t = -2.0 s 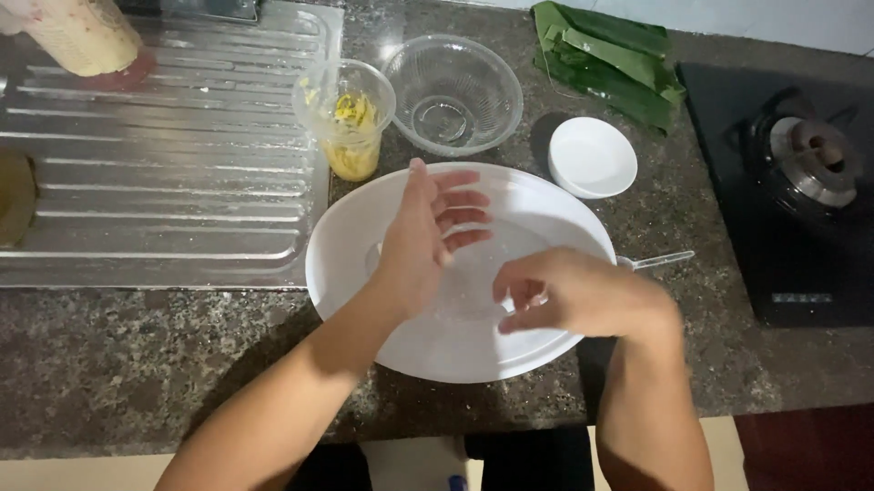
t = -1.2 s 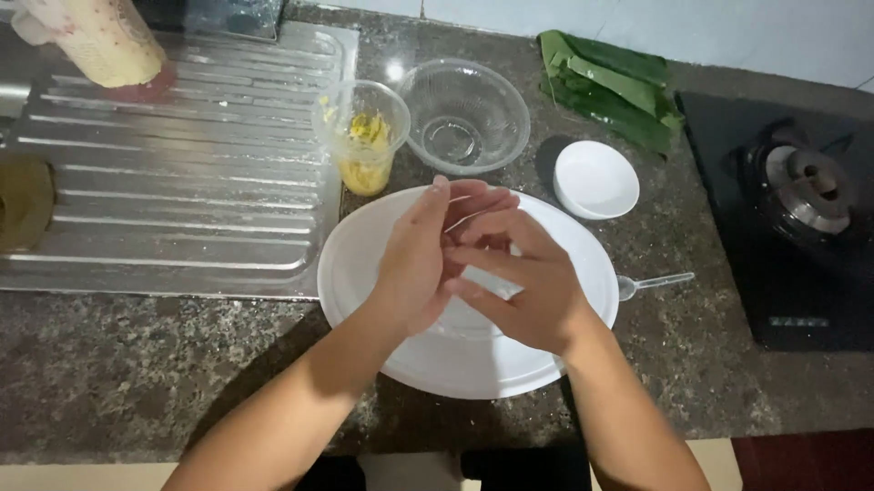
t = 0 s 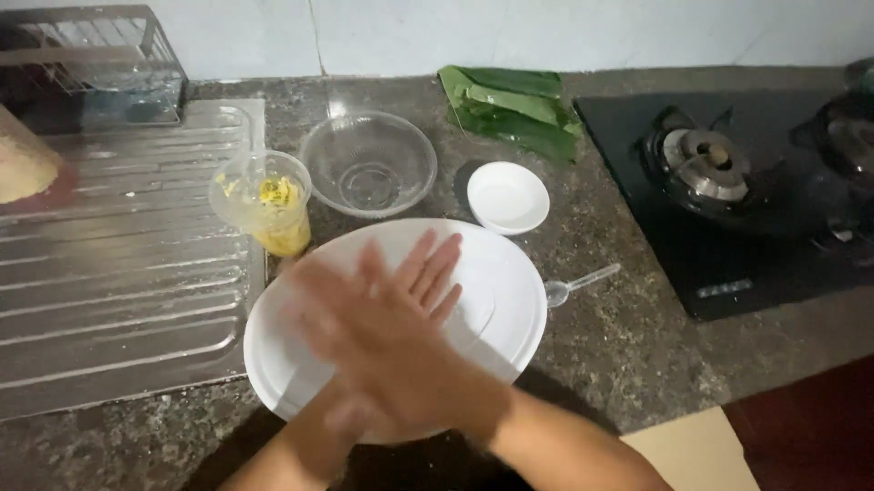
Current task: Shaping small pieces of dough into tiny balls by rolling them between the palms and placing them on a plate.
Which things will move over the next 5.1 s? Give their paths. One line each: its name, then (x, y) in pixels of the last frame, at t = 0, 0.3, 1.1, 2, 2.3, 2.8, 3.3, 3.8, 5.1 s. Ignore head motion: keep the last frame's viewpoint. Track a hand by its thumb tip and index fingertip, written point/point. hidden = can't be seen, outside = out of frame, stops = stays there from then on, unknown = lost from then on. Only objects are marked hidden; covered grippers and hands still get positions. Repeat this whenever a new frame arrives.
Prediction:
pale dough lump: (317, 317) (317, 317) (317, 317) (317, 317) (327, 316) (340, 316) (361, 276) (378, 270) (342, 296)
left hand: (336, 253)/(406, 220) (348, 280)/(383, 236) (370, 267)/(429, 242) (354, 266)/(400, 231) (320, 237)/(381, 214) (348, 321)/(353, 301) (352, 276)/(361, 268) (390, 272)/(389, 269) (328, 231)/(369, 214)
right hand: (342, 397)/(294, 299) (357, 377)/(302, 307) (369, 376)/(355, 292) (348, 333)/(306, 273) (447, 271)/(384, 198) (426, 234)/(405, 239) (388, 293)/(372, 253) (391, 284)/(384, 263) (388, 283)/(379, 272)

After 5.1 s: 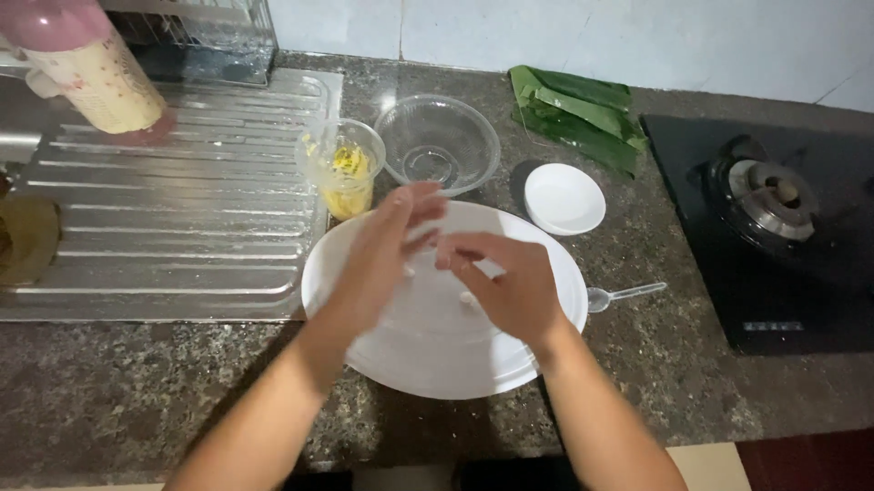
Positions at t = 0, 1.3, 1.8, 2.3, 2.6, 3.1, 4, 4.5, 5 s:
tiny dough ball: (442, 259) hidden hidden (443, 286) hidden hidden hidden (452, 302) (452, 302)
left hand: (403, 197)/(436, 189) (424, 285)/(459, 219) (393, 224)/(467, 199) (388, 223)/(468, 210) (398, 251)/(448, 214) (386, 224)/(460, 196) (448, 292)/(445, 220) (411, 213)/(445, 200) (388, 277)/(396, 256)
right hand: (444, 256)/(438, 244) (454, 308)/(398, 242) (401, 328)/(368, 241) (447, 302)/(413, 198) (409, 283)/(408, 279) (383, 328)/(376, 241) (410, 309)/(390, 223) (501, 217)/(483, 206) (473, 248)/(463, 227)

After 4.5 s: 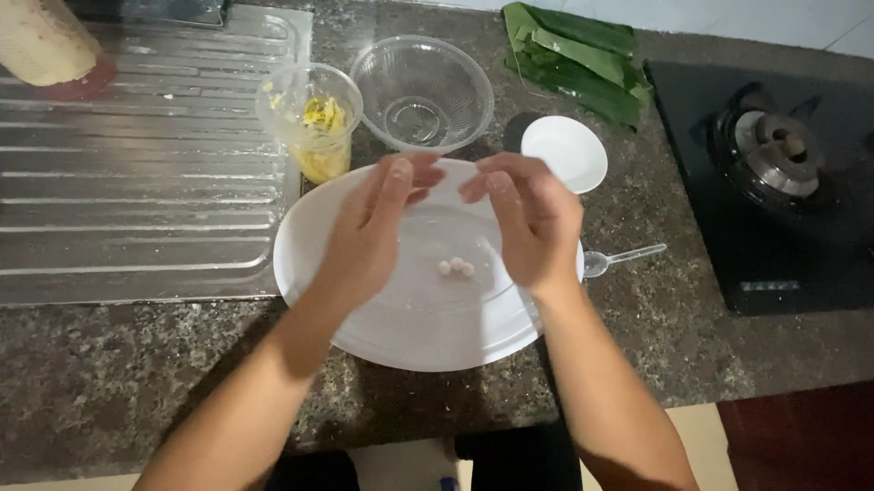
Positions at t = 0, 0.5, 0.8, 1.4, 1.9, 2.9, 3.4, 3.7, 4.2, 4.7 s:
pale dough lump: (374, 233) (380, 235) (397, 207) (431, 202) (387, 226) hidden hidden hidden hidden hidden
tiny dough ball: hidden hidden hidden hidden (480, 173) (370, 255) hidden hidden hidden hidden
left hand: (396, 171)/(435, 156) (374, 244)/(382, 221) (387, 220)/(389, 200) (428, 214)/(426, 196) (387, 225)/(390, 217) (310, 152)/(396, 160) (403, 199)/(467, 188) (411, 193)/(490, 185) (384, 216)/(441, 169) (414, 202)/(443, 153)
right hand: (499, 174)/(478, 162) (466, 210)/(455, 187) (438, 222)/(424, 197) (446, 208)/(438, 190) (480, 171)/(474, 152) (376, 277)/(355, 237) (385, 304)/(370, 223) (390, 332)/(345, 227) (418, 322)/(364, 226) (410, 311)/(377, 189)

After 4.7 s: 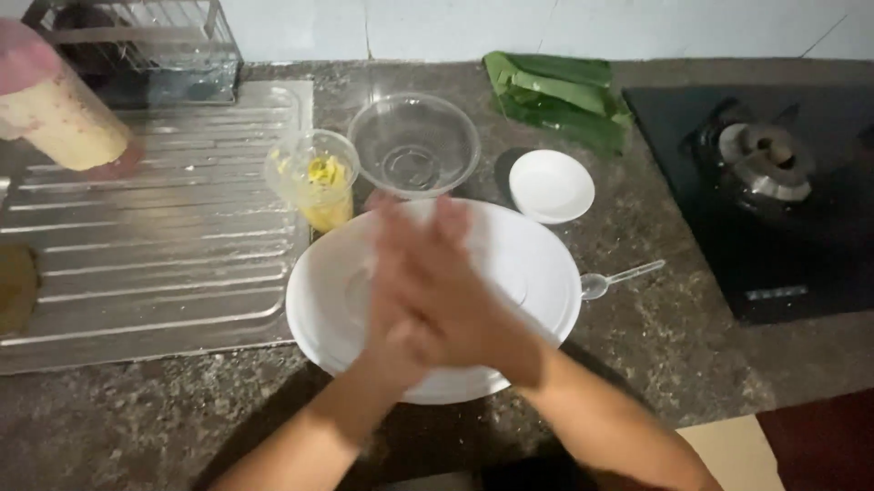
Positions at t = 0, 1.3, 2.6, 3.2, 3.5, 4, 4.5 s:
pale dough lump: hidden hidden (420, 237) (427, 246) (387, 236) hidden hidden
left hand: (408, 247)/(434, 198) (384, 229)/(441, 202) (420, 253)/(422, 229) (428, 257)/(436, 234) (388, 250)/(396, 234) (352, 286)/(397, 267) outside
right hand: (407, 348)/(372, 239) (439, 290)/(404, 208) (447, 244)/(438, 224) (440, 254)/(436, 237) (469, 230)/(463, 212) (448, 363)/(440, 344) outside

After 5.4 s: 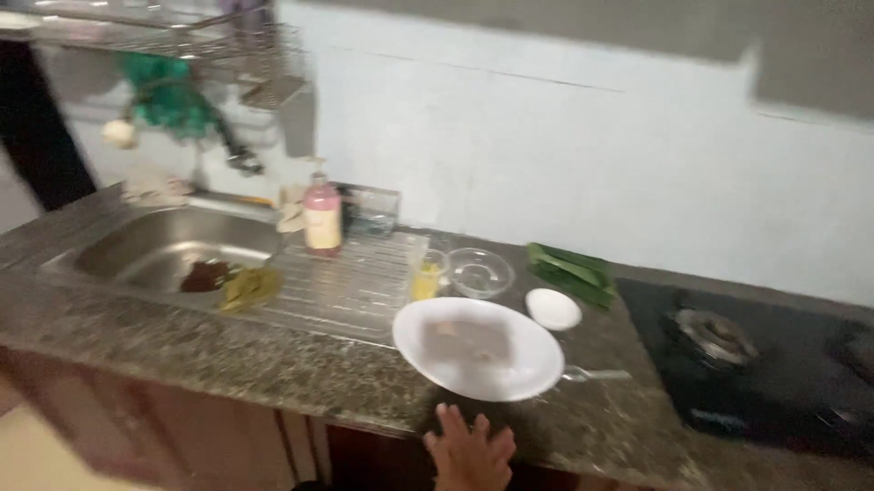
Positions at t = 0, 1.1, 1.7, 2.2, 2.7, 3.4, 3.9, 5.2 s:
left hand: (436, 454)/(467, 445) (423, 433)/(447, 406) (472, 433)/(495, 408) (458, 418)/(504, 405) (435, 395)/(481, 383) (423, 387)/(466, 378) (425, 378)/(458, 374) (452, 327)/(454, 321)
right hand: (422, 441)/(448, 414) outside/(449, 475) (462, 472)/(441, 401) (447, 474)/(426, 399) (458, 443)/(455, 418) (457, 475)/(449, 449) (478, 428)/(472, 424) (503, 346)/(503, 344)

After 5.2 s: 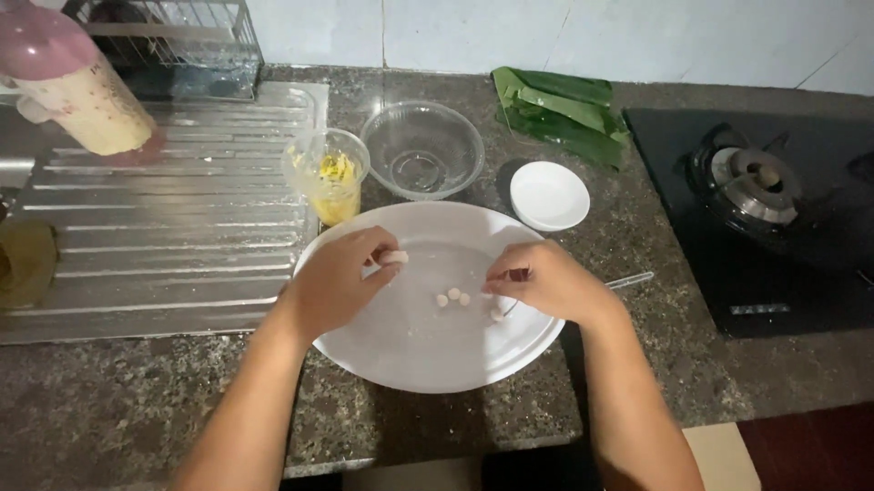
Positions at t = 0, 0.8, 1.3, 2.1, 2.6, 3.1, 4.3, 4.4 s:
pale dough lump: (393, 258) (439, 275) (431, 281) (369, 268) (369, 268) (369, 268) (369, 268) hidden
left hand: (395, 271)/(396, 256) (439, 288)/(443, 268) (428, 289)/(436, 276) (396, 240)/(407, 232) (365, 221)/(425, 227) (380, 201)/(405, 184) (422, 230)/(456, 202) (419, 231)/(456, 201)
right hand: (483, 287)/(482, 279) (449, 288)/(439, 261) (446, 289)/(442, 280) (447, 275)/(446, 259) (397, 327)/(382, 305) (460, 263)/(441, 237) (406, 342)/(368, 236) (396, 359)/(357, 252)

